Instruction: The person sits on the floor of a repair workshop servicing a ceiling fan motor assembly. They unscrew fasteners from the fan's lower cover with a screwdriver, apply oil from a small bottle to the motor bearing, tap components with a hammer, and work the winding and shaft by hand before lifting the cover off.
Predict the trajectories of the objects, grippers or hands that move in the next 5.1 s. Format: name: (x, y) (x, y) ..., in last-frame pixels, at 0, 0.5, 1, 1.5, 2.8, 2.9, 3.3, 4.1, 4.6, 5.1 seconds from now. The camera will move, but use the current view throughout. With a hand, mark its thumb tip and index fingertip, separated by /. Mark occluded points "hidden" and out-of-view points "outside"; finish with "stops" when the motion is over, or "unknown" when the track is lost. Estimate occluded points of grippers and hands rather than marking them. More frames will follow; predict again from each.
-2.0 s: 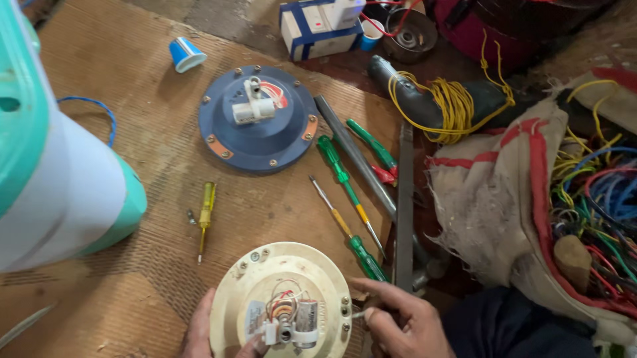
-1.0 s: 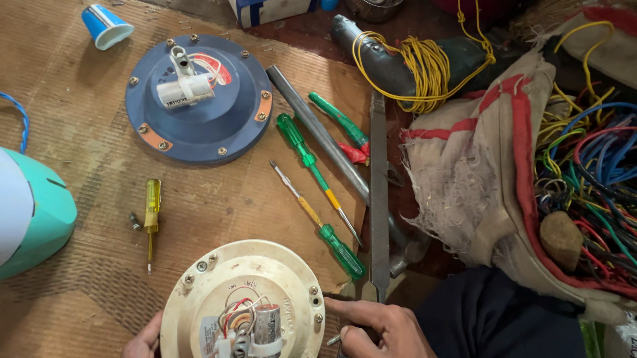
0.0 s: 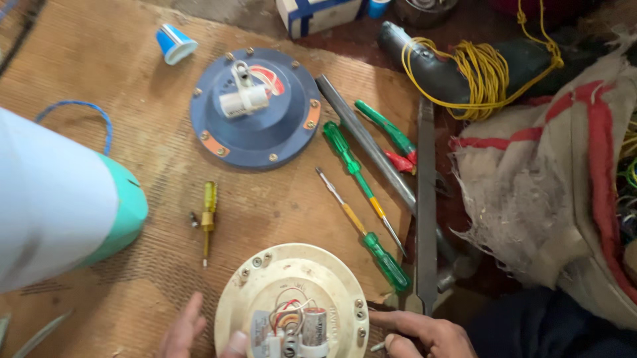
cream ceiling fan motor: (292, 318) (296, 324) (295, 325) (295, 325) (303, 327) (304, 326) (305, 323) (308, 320) (301, 328) (298, 332)
green-handled screwdriver with amber sleeve: (366, 235) (366, 235) (366, 235) (368, 243) (322, 254) (299, 256) (271, 254) (259, 260) (242, 258) (242, 264)
small metal screw: (378, 346) (370, 335) (372, 330) hidden (323, 194) stops
small metal screw: (257, 262) (257, 262) (257, 262) (257, 262) (257, 262) (257, 262) (267, 257) (281, 243) (285, 237) (292, 230)
left hand: (233, 321)/(213, 292) (244, 285)/(239, 265) (245, 283)/(244, 264) (249, 278)/(246, 257) (241, 283)/(251, 260) (239, 280)/(251, 260) (244, 274)/(255, 259) (249, 268)/(258, 258) (256, 269)/(255, 256) (247, 277)/(256, 259)
right hand: (394, 340)/(373, 315) (396, 338)/(373, 308) (390, 334)/(373, 308) (415, 298)/(406, 280) (283, 344)/(285, 271) (255, 339)/(256, 278) (219, 322)/(221, 272) (193, 297)/(220, 265) (182, 299)/(205, 254) (181, 292)/(218, 256)

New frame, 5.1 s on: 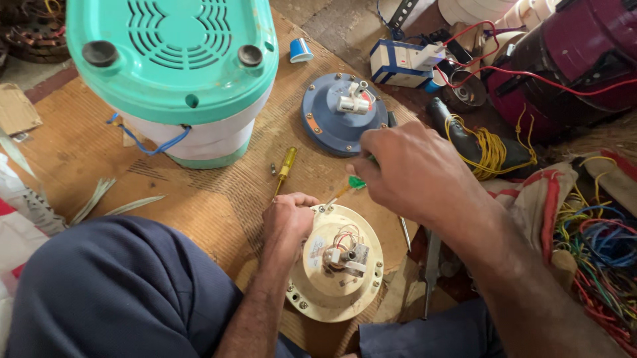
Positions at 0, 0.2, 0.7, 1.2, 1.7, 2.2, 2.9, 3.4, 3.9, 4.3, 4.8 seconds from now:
cream ceiling fan motor: (332, 263) (332, 262) (330, 264) (339, 264) (404, 240) (394, 248) (351, 252) (336, 258) (330, 265) (330, 268) (325, 272)
green-handled screwdriver with amber sleeve: (355, 183) (393, 166) (404, 243) stops
small metal screw: (322, 209) (257, 216) stops
left hand: (310, 214)/(318, 205) (309, 216)/(319, 205) (313, 215)/(315, 200) (299, 218)/(300, 220) (358, 213)/(385, 206) (351, 211)/(382, 203) (302, 229)/(301, 207) (293, 239)/(290, 219) (281, 259)/(276, 236) (288, 253)/(279, 240) (288, 254)/(275, 251)
right hand: (359, 167)/(375, 161) (415, 166)/(420, 157) (429, 250)/(435, 236) (369, 243)/(374, 253) (392, 260)/(448, 233) (409, 261)/(431, 227) (390, 256)/(386, 233) (375, 267)/(385, 244) (369, 273)/(382, 247) (366, 284)/(382, 259) (373, 286)/(370, 267)

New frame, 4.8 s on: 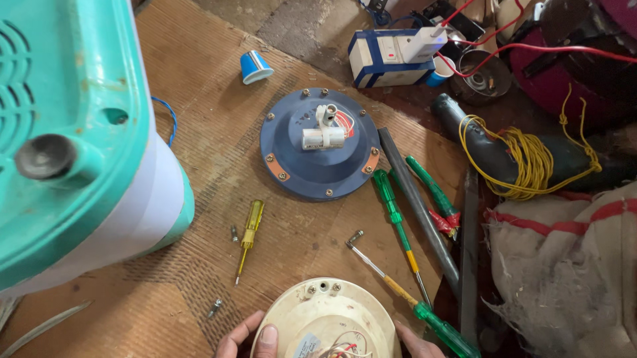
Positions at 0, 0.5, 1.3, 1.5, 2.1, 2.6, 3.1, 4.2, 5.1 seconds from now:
left hand: (272, 329)/(259, 321) (284, 332)/(254, 311) (292, 342)/(252, 296) (294, 345)/(249, 300) (293, 347)/(249, 309) (290, 353)/(247, 313) (293, 356)/(251, 316) outside/(278, 306) outside/(260, 311)
right hand: (390, 342)/(385, 314) (382, 341)/(383, 309) (391, 344)/(386, 312) (385, 344)/(384, 306) (368, 357)/(386, 305) (375, 346)/(375, 308) (372, 357)/(391, 304) outside/(388, 303) outside/(387, 300)

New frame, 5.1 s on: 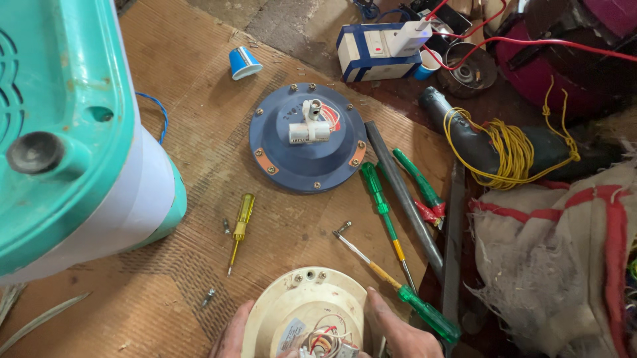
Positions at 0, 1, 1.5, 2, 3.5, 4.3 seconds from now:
cream ceiling fan motor: (313, 329) (315, 331) (320, 337) (318, 345) (320, 335) (321, 345)
small yellow tester screwdriver: (240, 231) (246, 228) (357, 243) (324, 267) (356, 215) (356, 215)
small metal screw: (343, 228) (343, 228) (343, 228) (343, 228) (343, 228) (323, 273)
left hand: (290, 350)/(254, 300) (306, 326)/(256, 287) (301, 330)/(254, 293) (299, 333)/(256, 297) (300, 327)/(254, 291) (301, 326)/(253, 292)
right hand: (359, 349)/(374, 286) (245, 201)/(262, 190) (357, 255)/(365, 224) (323, 285)/(328, 257) (389, 227)/(382, 212) (321, 273)/(316, 266)

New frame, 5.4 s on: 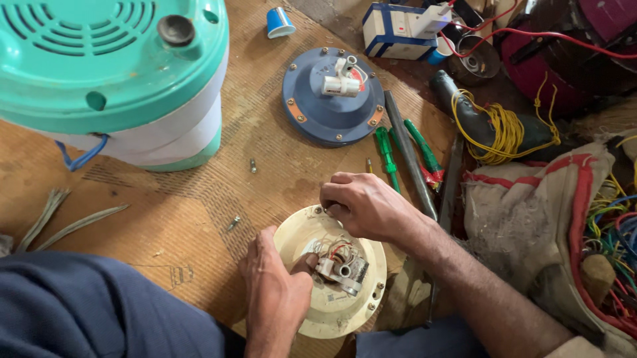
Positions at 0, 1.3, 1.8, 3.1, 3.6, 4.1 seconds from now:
small metal screw: (253, 166) (253, 166) (332, 165) (374, 297) stops
right hand: (334, 214)/(331, 205) (282, 179)/(271, 166) (345, 175)/(343, 174) (384, 308)/(386, 295) (379, 301)/(382, 292) (377, 294)/(382, 295)

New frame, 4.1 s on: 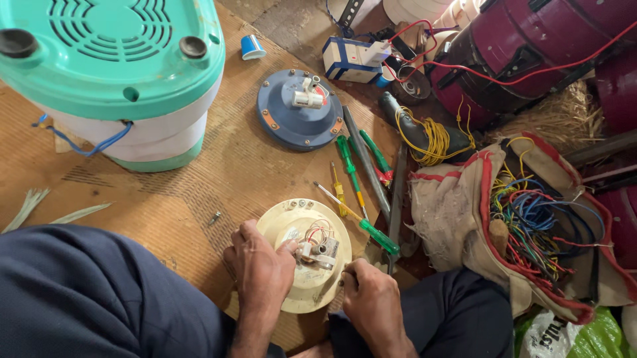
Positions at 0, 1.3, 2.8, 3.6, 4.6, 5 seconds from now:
green-handled screwdriver with amber sleeve: (362, 223) (362, 223) (347, 194) (334, 190) (330, 196) (410, 194)
left hand: (294, 243)/(255, 225) (293, 242)/(252, 228) (291, 242)/(251, 227) (291, 242)/(253, 230) (289, 239)/(249, 229) (274, 259)/(245, 257)
right hand: (345, 273)/(350, 274) (342, 268)/(351, 275) (354, 194)/(350, 176) (334, 180)/(353, 171) (323, 177)/(338, 158) (416, 185)/(432, 173)

